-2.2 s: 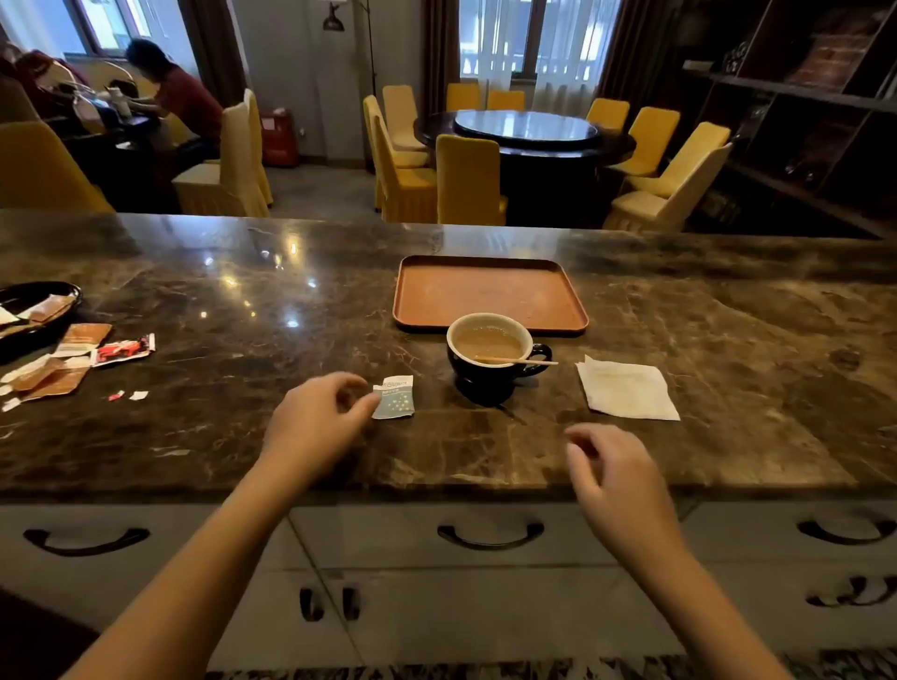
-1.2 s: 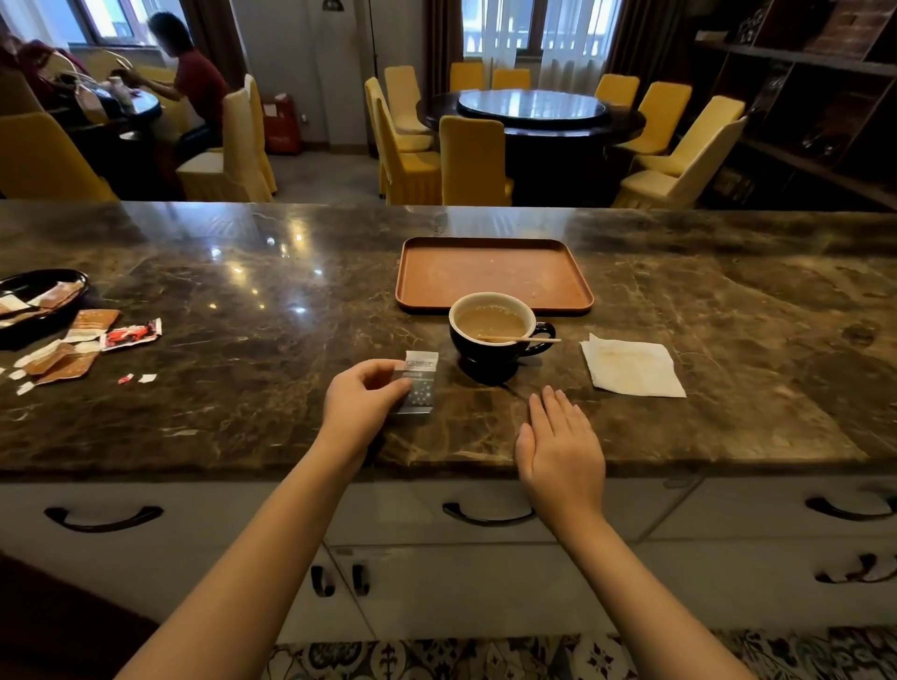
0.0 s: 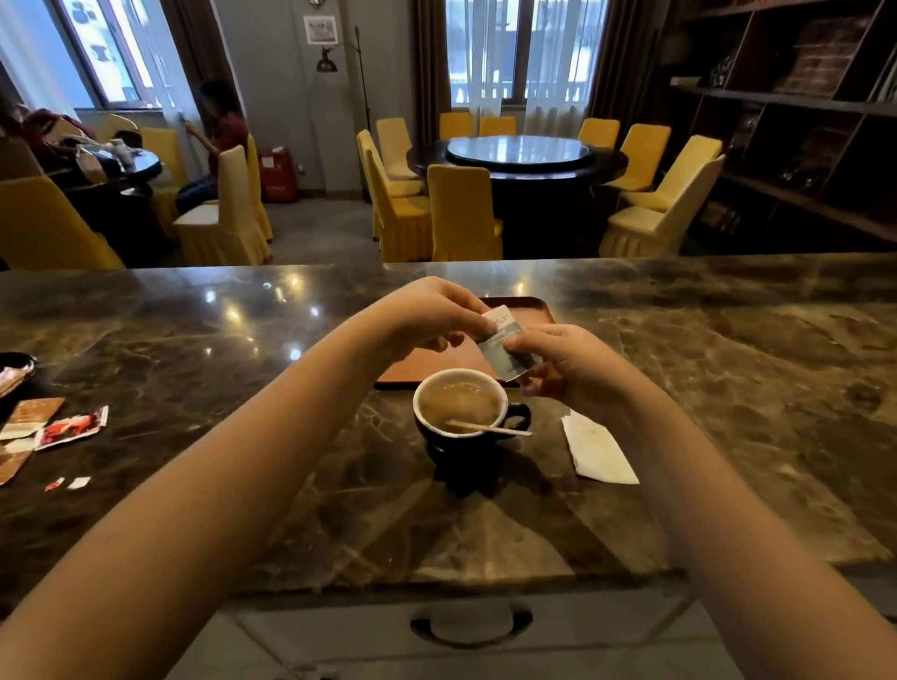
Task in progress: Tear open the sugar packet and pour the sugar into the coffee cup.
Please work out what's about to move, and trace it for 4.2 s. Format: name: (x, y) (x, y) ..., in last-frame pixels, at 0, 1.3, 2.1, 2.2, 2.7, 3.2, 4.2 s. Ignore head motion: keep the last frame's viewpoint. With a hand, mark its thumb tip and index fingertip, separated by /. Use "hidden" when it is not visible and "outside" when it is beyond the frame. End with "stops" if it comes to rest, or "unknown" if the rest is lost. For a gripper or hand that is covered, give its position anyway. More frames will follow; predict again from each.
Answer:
grey-green and white sugar packet: (505, 345) (470, 351) (469, 354) (469, 354) (470, 353) (473, 355) (479, 335)
left hand: (491, 328)/(495, 327) (462, 356)/(457, 345) (461, 359)/(457, 353) (460, 359)/(456, 352) (462, 361)/(456, 352) (449, 345)/(457, 330) (459, 324)/(459, 319)
right hand: (499, 344)/(492, 350) (475, 348)/(470, 348) (471, 351)/(468, 347) (472, 351)/(469, 345) (472, 352)/(471, 345) (477, 352)/(473, 351) (492, 329)/(484, 318)

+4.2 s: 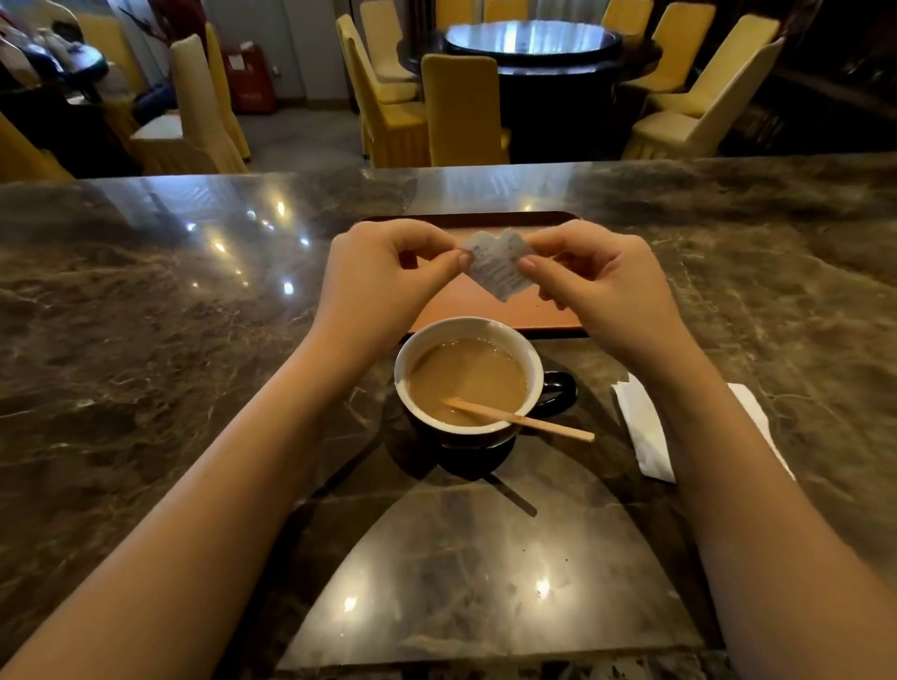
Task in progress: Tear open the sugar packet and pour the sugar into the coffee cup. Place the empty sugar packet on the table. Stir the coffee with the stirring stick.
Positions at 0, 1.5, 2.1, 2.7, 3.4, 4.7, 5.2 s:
grey-green and white sugar packet: (499, 264) (105, 496) (230, 544) (271, 481) hidden (240, 471) (240, 471)
wooden stirring stick: (520, 419) (520, 419) (520, 419) (494, 420) (525, 402) (476, 403) (521, 380)
left hand: (467, 246)/(466, 238) (48, 189)/(223, 230) (280, 447)/(286, 447) (285, 445)/(292, 432) (329, 411)/(322, 380) (403, 477)/(374, 398) (405, 480)/(377, 399)
right hand: (521, 253)/(507, 236) (172, 462)/(225, 427) (459, 494)/(448, 494) (532, 422)/(517, 394) (553, 343)/(539, 361) (503, 384)/(480, 389) (518, 329)/(517, 348)

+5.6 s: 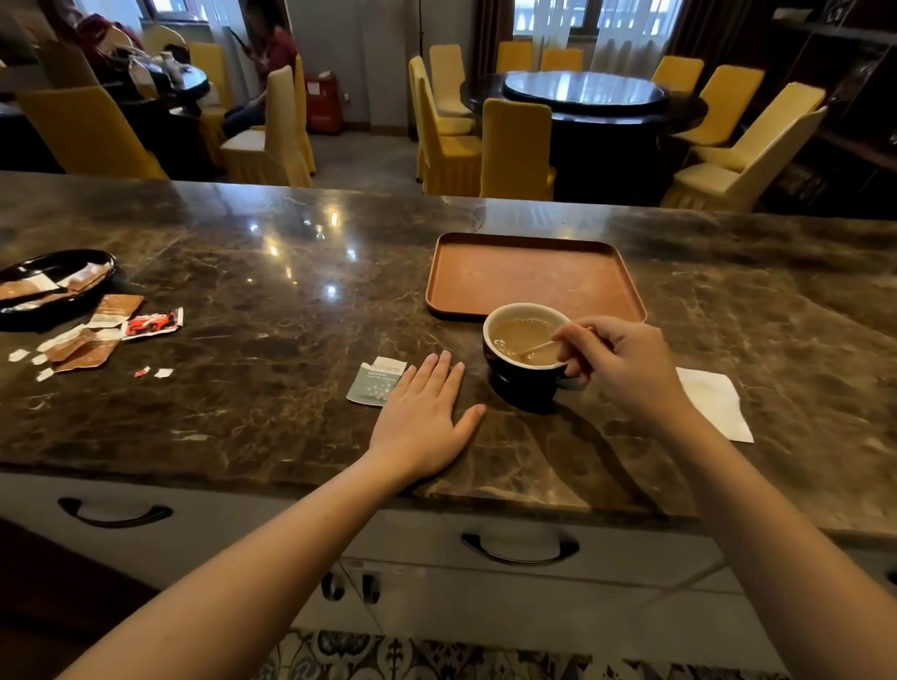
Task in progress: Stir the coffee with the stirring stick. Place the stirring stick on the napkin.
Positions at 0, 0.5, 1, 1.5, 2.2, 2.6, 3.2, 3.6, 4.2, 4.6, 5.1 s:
wooden stirring stick: (544, 345) (578, 333) (555, 346) (596, 324) (607, 311) (628, 325) (709, 368) (782, 419) (743, 426) (739, 426) (726, 403)
right hand: (566, 328)/(551, 334) (594, 297)/(585, 315) (569, 317)/(556, 332) (607, 288)/(596, 307) (658, 280)/(637, 288) (700, 296)/(674, 307) (792, 368)/(763, 370) (824, 433)/(807, 423) (761, 457)/(770, 462) (749, 469)/(758, 474) (594, 342)/(580, 344)

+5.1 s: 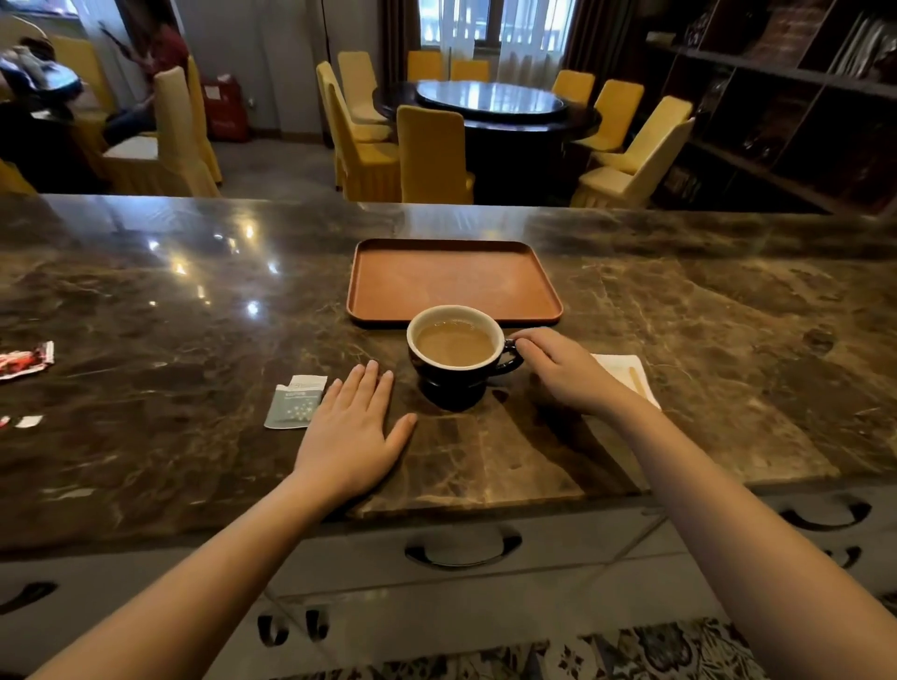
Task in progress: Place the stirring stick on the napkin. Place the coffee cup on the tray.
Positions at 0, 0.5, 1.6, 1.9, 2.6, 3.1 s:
black coffee cup with white interior: (455, 352) (454, 351) (470, 257) (459, 255) stops
left hand: (413, 412)/(389, 361) (411, 407)/(388, 359) (448, 377)/(442, 331) stops
right hand: (516, 338)/(503, 340) (500, 330)/(485, 353) (509, 248)/(497, 269) (494, 247)/(485, 269) (488, 249)/(483, 263) (492, 254)/(487, 265)

